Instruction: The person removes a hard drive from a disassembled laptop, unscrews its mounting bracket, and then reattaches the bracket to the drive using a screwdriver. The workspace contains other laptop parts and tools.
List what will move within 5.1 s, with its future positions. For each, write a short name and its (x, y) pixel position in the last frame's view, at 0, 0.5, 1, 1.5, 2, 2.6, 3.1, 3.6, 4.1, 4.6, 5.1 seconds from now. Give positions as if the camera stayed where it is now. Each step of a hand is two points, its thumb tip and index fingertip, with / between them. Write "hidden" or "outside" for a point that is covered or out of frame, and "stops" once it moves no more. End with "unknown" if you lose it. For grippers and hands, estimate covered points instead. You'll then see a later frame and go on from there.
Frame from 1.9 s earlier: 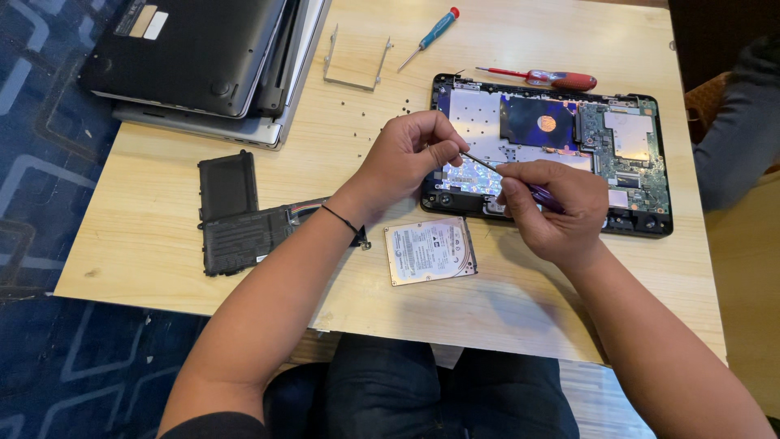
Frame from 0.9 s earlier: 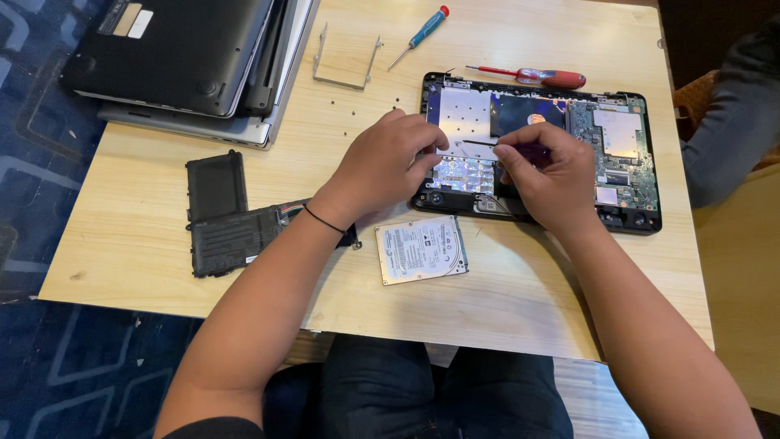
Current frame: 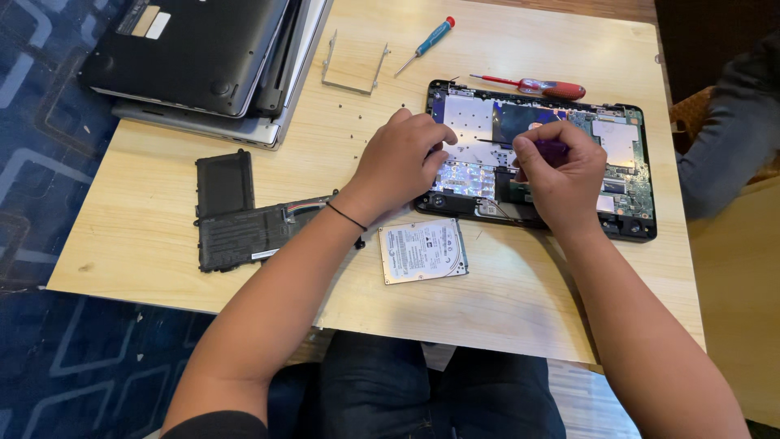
purple-handled screwdriver: (524, 146) (539, 142) (540, 140) (540, 140) (540, 139) (513, 144) (505, 148) (501, 153) stops
left hand: (442, 154)/(448, 145) (457, 144)/(464, 142) (461, 151)/(466, 150) (460, 151)/(460, 150) (460, 146)/(460, 147) (434, 145)/(433, 138) (443, 134)/(447, 132) (449, 126)/(451, 129) stops
right hand: (519, 138)/(521, 139) (532, 128)/(534, 134) (535, 126)/(536, 132) (537, 127)/(537, 132) (533, 129)/(534, 134) (513, 149)/(513, 138) (513, 153)/(510, 140) (508, 159)/(505, 146) (508, 160)/(506, 148) (506, 161)/(504, 149) (501, 165)/(501, 151)

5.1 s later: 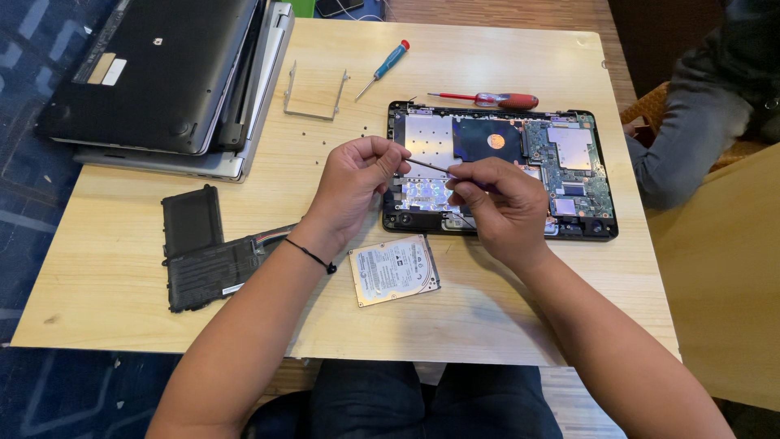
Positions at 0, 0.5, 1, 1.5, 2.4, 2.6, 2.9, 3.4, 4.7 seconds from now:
purple-handled screwdriver: (453, 174) (453, 175) (456, 174) (452, 174) (458, 169) (454, 171) (454, 172) (457, 169) (466, 164)
left hand: (403, 148)/(407, 152) (406, 153)/(407, 153) (410, 156)/(410, 155) (408, 155)/(408, 149) (405, 158)/(405, 146) (404, 157)/(403, 137) (400, 158)/(405, 130) (399, 158)/(409, 130) (398, 166)/(413, 147)
right hand: (454, 184)/(453, 171) (457, 182)/(453, 167) (462, 178)/(454, 166) (457, 183)/(450, 170) (464, 174)/(456, 160) (463, 177)/(455, 164) (463, 177)/(460, 168) (468, 167)/(466, 162) (481, 164)/(479, 159)

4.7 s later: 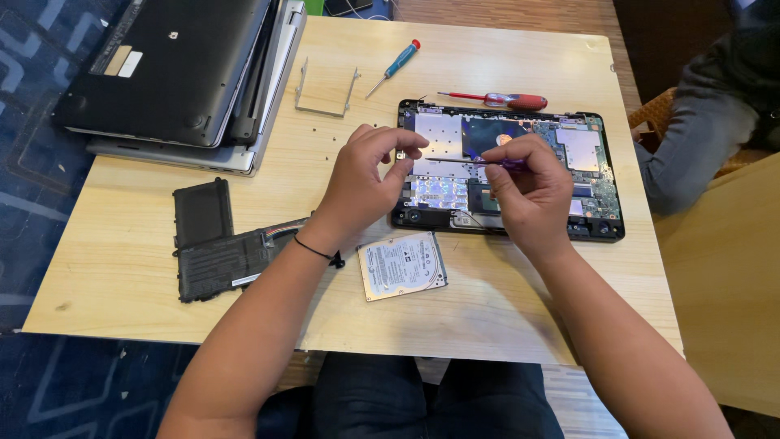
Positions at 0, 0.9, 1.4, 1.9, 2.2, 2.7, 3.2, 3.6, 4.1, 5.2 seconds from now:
purple-handled screwdriver: (478, 161) (464, 192) (458, 183) (431, 134) (368, 122) (371, 124) (374, 125) (385, 132) stops
red-handled tester screwdriver: (495, 99) (495, 99) (495, 99) (495, 99) (495, 99) (491, 142) (466, 155) (462, 157) (462, 154) (466, 92)
left hand: (409, 161)/(425, 143) (401, 201)/(404, 198) (418, 193)/(420, 183) (402, 151)/(400, 154) (343, 147)/(343, 151) (348, 149)/(346, 154) (353, 149)/(350, 154) (360, 154)/(357, 161) stops
right hand: (493, 161)/(490, 157) (463, 188)/(464, 188) (462, 181)/(460, 177) (440, 124)/(442, 121) (514, 111)/(517, 88) (511, 129)/(495, 128) (486, 142)/(467, 143) (482, 149)/(461, 148) (486, 148)/(465, 146) (496, 123)/(487, 119)

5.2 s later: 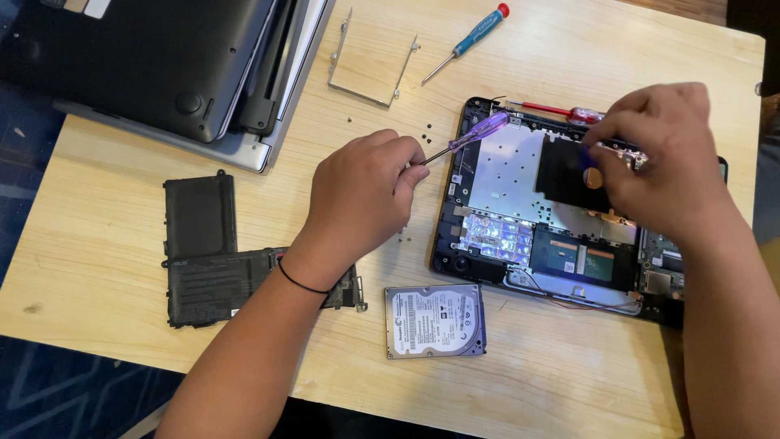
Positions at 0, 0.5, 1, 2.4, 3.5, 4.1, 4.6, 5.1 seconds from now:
purple-handled screwdriver: (456, 145) (458, 145) (456, 143) (463, 144) (456, 148) (438, 113) (443, 118) (447, 119)
left hand: (415, 170)/(410, 176) (417, 170)/(413, 175) (415, 170)/(411, 172) (417, 171)/(414, 173) (415, 174)/(409, 179) (400, 147)/(400, 154) (404, 151)/(400, 158) (407, 153)/(403, 160)
right hand: (598, 150)/(588, 145) (480, 250)/(462, 249) (481, 248)/(472, 249) (476, 250)/(473, 250) (572, 141)/(570, 125) (491, 247)/(492, 256) (471, 251)/(483, 248) (469, 248)/(486, 248)

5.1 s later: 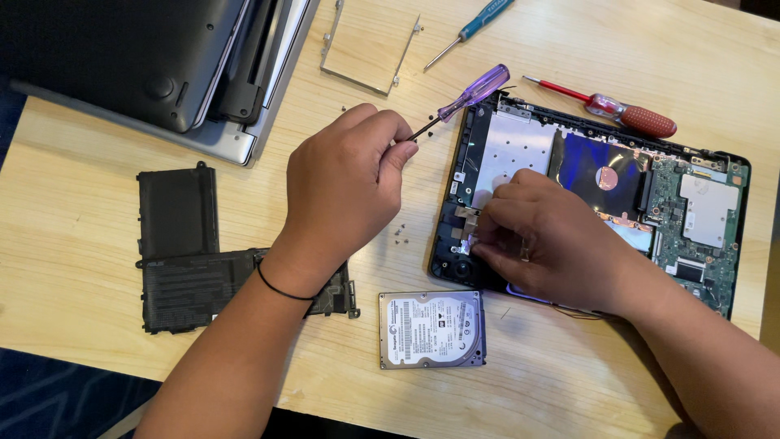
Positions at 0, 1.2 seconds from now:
right hand: (470, 251)/(488, 253) (500, 239)/(467, 243)

